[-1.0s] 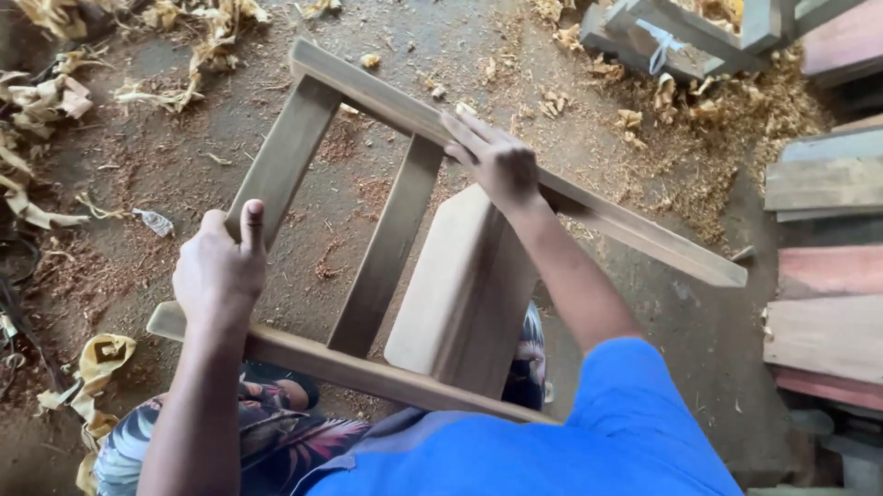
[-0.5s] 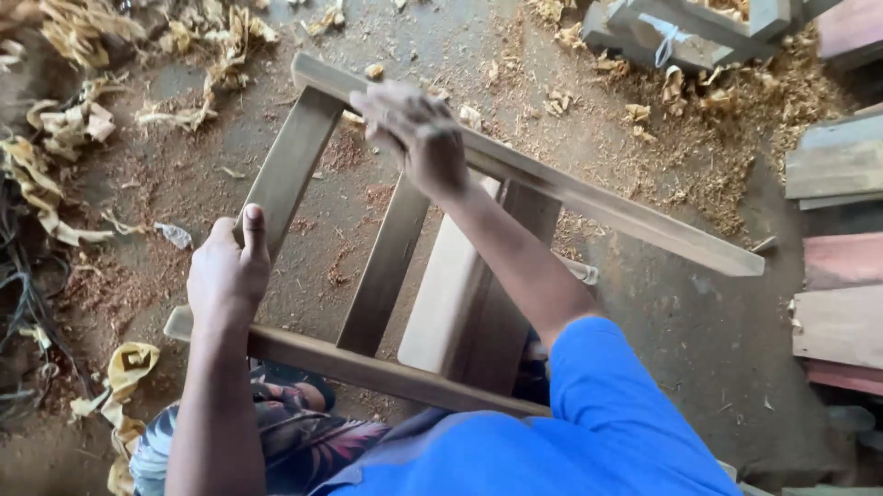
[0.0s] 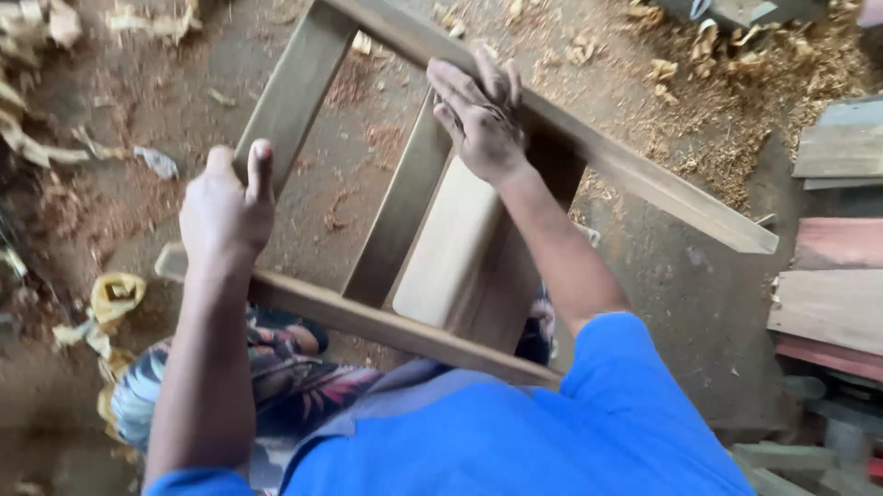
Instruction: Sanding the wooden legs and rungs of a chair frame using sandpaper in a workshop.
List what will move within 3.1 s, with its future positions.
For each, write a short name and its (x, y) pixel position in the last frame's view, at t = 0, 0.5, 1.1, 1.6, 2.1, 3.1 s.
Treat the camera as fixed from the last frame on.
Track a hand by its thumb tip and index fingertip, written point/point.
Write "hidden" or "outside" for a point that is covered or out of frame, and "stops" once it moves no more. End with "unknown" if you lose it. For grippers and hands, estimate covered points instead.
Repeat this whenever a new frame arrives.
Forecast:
wooden chair frame: (441, 214) (434, 210) (416, 211) (422, 195) (438, 204) (422, 198)
folded piece of sandpaper: hidden hidden (445, 129) (396, 184) (414, 161) (449, 118)
left hand: (263, 144)/(242, 182) (265, 133)/(244, 173) (279, 139)/(236, 167) (276, 134)/(237, 162) (283, 144)/(242, 162) (211, 158)/(190, 194)
right hand: (422, 119)/(412, 82) (422, 160)/(412, 119) (416, 137)/(439, 129) (381, 197)/(400, 152) (380, 245)/(388, 202) (425, 117)/(449, 94)

